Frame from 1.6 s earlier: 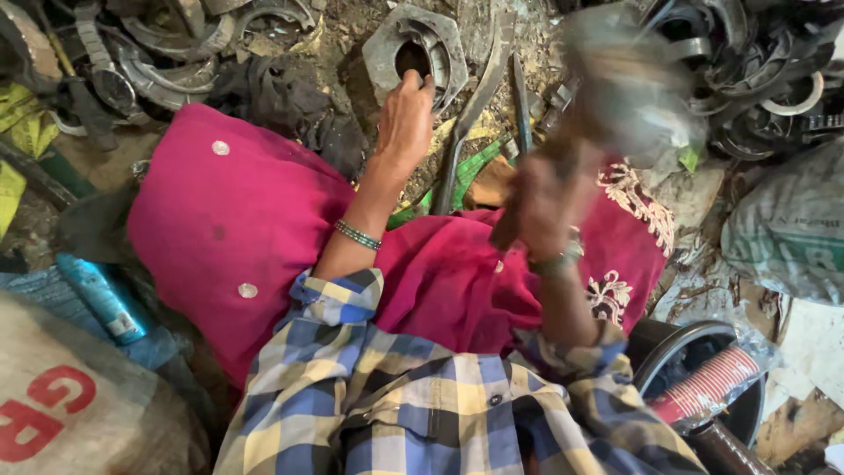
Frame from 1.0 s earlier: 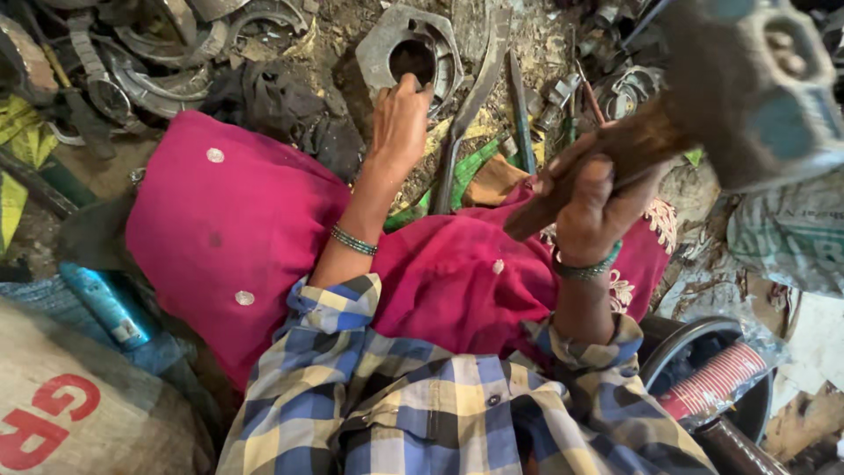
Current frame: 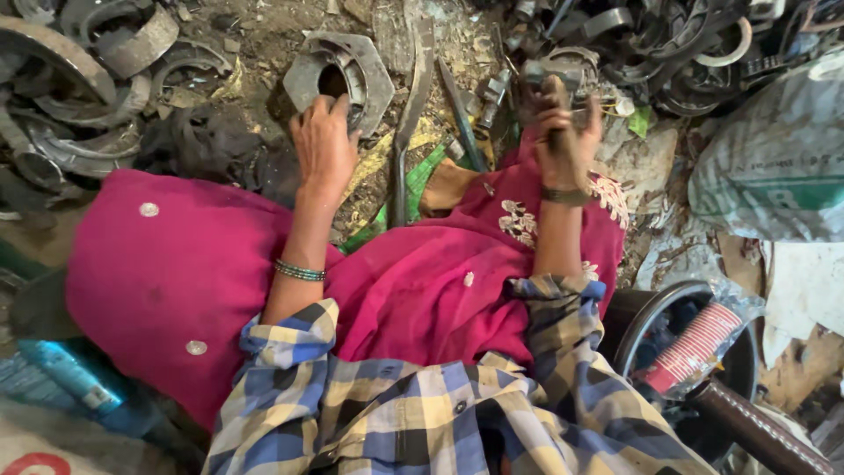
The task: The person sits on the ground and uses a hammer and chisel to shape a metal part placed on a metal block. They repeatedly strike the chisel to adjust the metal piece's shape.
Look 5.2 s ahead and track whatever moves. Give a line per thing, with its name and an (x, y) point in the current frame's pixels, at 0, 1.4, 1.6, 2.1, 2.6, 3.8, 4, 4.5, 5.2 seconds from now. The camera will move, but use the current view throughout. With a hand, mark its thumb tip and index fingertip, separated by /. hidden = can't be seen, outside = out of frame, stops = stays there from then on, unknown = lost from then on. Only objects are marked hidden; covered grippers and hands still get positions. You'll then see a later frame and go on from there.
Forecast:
wooden-handled hammer: (559, 106) (588, 112) stops
long curved metal blade: (410, 119) (410, 119) (410, 119) (407, 120) (433, 112) (517, 72) (426, 77) (406, 102) (526, 46)
curved metal brake shoe: (350, 77) (370, 84) (369, 85) (359, 83) (362, 82) stops
left hand: (359, 133)/(345, 96) (362, 94)/(343, 62) (356, 108)/(346, 71) (341, 105)/(332, 68) (353, 104)/(335, 66) (355, 97)/(350, 68) (355, 94)/(350, 69) (353, 96)/(352, 67) (349, 90)/(348, 66)
right hand: (601, 94)/(565, 82) (382, 177)/(417, 180) (380, 182)/(415, 181) (398, 174)/(410, 177) (434, 150)/(430, 157) (461, 159)/(468, 144) (438, 167)/(444, 161) (429, 172)/(436, 166) (489, 140)/(494, 133)

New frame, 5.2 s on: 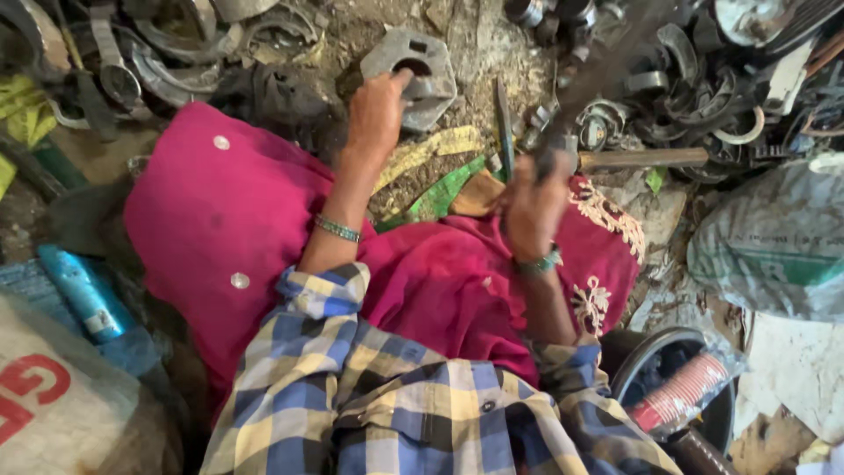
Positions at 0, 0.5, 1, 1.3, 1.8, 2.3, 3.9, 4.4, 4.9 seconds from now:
long curved metal blade: (589, 86) (521, 94) (473, 105) (724, 170) (695, 93) (583, 84) (496, 101) (473, 107) (450, 109)
curved metal brake shoe: (421, 87) (418, 89) (420, 93) (421, 95) (420, 94) (419, 99) stops
left hand: (404, 96)/(409, 75) (400, 95)/(404, 80) (405, 101)/(407, 87) (407, 106)/(411, 83) (406, 111)/(403, 85) (407, 109)/(408, 88) (403, 97)/(404, 97) stops
right hand: (527, 166)/(533, 160) (491, 173)/(495, 169) (462, 182)/(475, 179) (577, 158)/(577, 153) (566, 158)/(577, 147) (521, 158)/(532, 155) (471, 170)/(482, 168) (458, 169)/(471, 167) (476, 176)/(484, 164)

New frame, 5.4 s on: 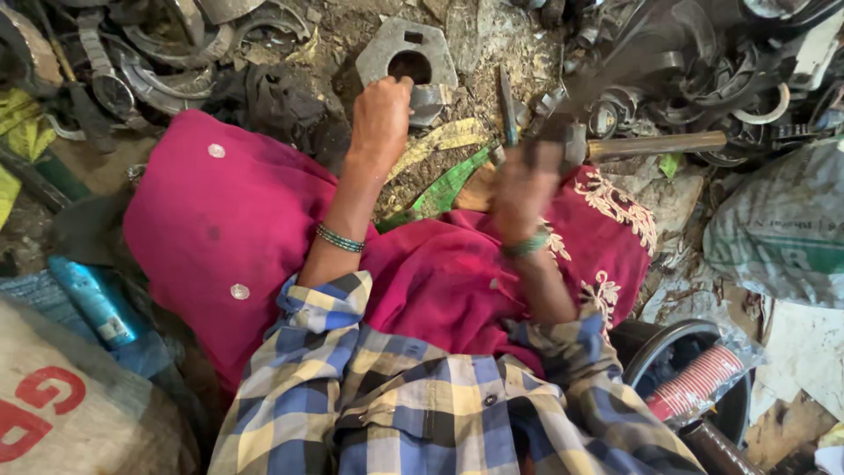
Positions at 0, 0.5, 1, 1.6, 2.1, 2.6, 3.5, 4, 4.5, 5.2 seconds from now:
long curved metal blade: (600, 82) (724, 138) (698, 90) (711, 124) (619, 71) (536, 76) (614, 92) (638, 92) (638, 85) (715, 191)
curved metal brake shoe: (425, 96) (426, 97) (420, 101) (418, 101) (419, 97) (409, 80) (428, 97) (431, 86) stops
left hand: (403, 100)/(403, 96) (404, 99)/(407, 96) (400, 102)/(399, 102) (392, 105)/(398, 100) (394, 95)/(395, 96) (382, 94)/(383, 99) (406, 98)/(410, 95) (415, 93)/(416, 85) (418, 100)/(417, 86) (416, 91)/(417, 79)
right hand: (517, 150)/(511, 164) (581, 151)/(580, 144) (556, 152)/(561, 142) (571, 157)/(569, 150) (532, 151)/(536, 146) (499, 149)/(504, 153) (511, 153)/(514, 150) (523, 162)/(533, 149) (525, 154)/(536, 147) (543, 174)/(548, 165)

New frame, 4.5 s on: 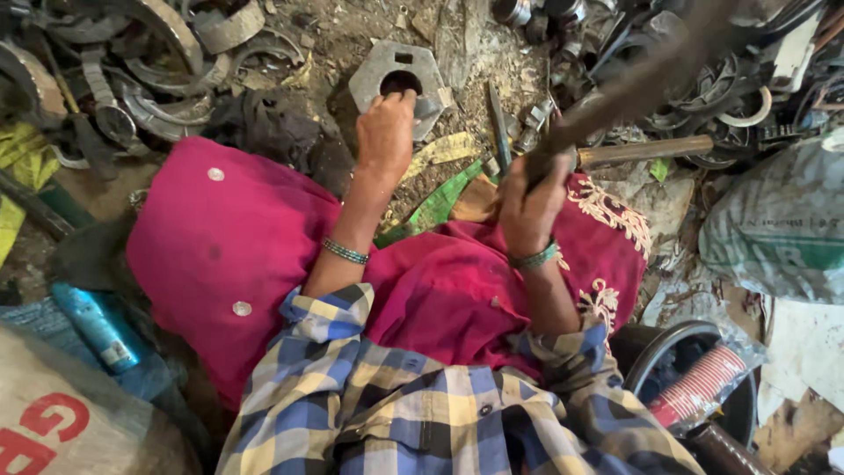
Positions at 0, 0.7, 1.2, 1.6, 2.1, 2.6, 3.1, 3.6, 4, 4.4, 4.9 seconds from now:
long curved metal blade: (620, 95) (702, 194) (667, 101) (534, 80) (487, 100) (472, 108) (456, 115) (498, 103) (601, 89) (511, 85) (476, 101)
left hand: (410, 117)/(408, 104) (407, 109)/(408, 97) (408, 109)/(405, 99) (406, 102)/(401, 96) (403, 105)/(403, 100) (403, 101)/(403, 95) (404, 103)/(398, 98) (402, 104)/(398, 97) (402, 108)/(399, 101) (392, 105)/(393, 105) (401, 108)/(399, 103)
right hand: (516, 165)/(526, 157) (534, 184)/(539, 175) (529, 171)/(536, 160) (503, 177)/(510, 176) (476, 178)/(487, 167) (468, 179)/(486, 173) (473, 184)/(487, 174) (473, 182)/(482, 174) (516, 176)/(527, 160) (495, 176)/(505, 176) (469, 184)/(483, 178)

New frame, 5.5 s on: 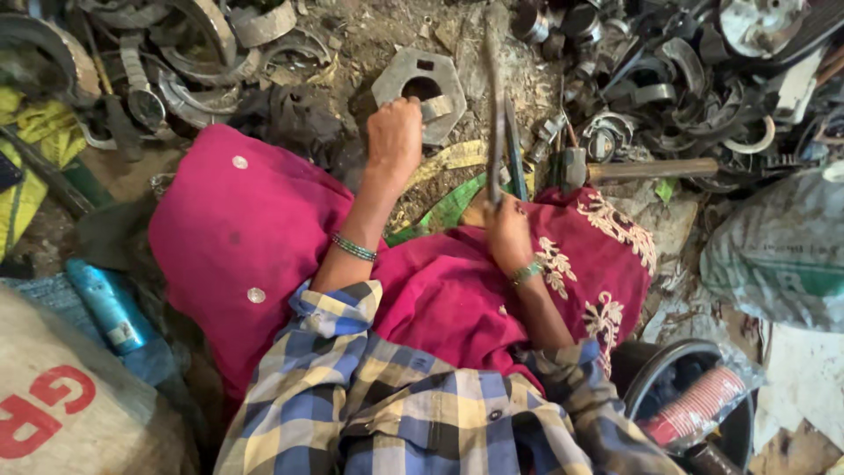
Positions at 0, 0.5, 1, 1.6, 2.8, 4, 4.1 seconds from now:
long curved metal blade: (496, 119) (480, 139) (493, 148) (491, 147) (491, 146) (461, 134) (464, 132)
curved metal brake shoe: (434, 107) (436, 113) (436, 108) (422, 73) (431, 105) (433, 119) (433, 114)
left hand: (412, 117)/(411, 111) (415, 125)/(414, 119) (438, 130)/(424, 98) (443, 108)/(406, 58) (429, 88)/(412, 105) (424, 92)/(412, 121) (417, 87)/(409, 121)
right hand: (485, 200)/(499, 193) (475, 202)/(486, 186) (474, 186)/(471, 189) (469, 179)/(468, 180) (468, 179)/(467, 181) (459, 221)/(472, 215) (462, 218)/(469, 210)

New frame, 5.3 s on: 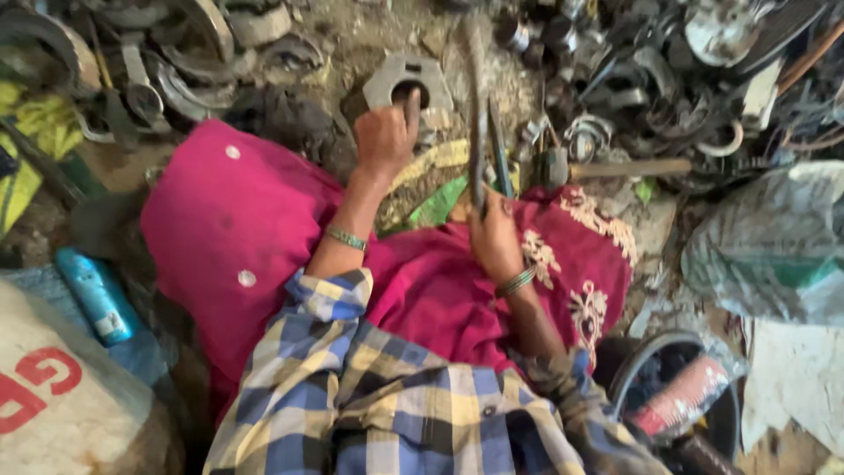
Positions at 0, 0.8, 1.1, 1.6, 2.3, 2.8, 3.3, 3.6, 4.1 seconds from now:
long curved metal blade: (477, 125) (700, 171) (479, 128) (465, 135) (500, 115) (474, 134) (452, 142) (667, 168) (557, 118)
curved metal brake shoe: (427, 120) (432, 123) (430, 121) (425, 117) (422, 119) (408, 104) (421, 116) stops
left hand: (420, 93)/(404, 120) (420, 96)/(406, 126) (417, 94)/(401, 128) (412, 91)/(400, 137) (407, 90)/(385, 133) (386, 80)/(383, 122) (404, 89)/(394, 123) (413, 94)/(400, 132) (412, 88)/(400, 121)
right hand: (471, 200)/(483, 188) (573, 193)/(566, 188) (462, 203)/(473, 197) (463, 202)/(473, 186) (480, 197)/(478, 191) (462, 214)/(471, 212) (457, 222)/(467, 211) (556, 194)/(556, 184) (514, 200)/(515, 205)

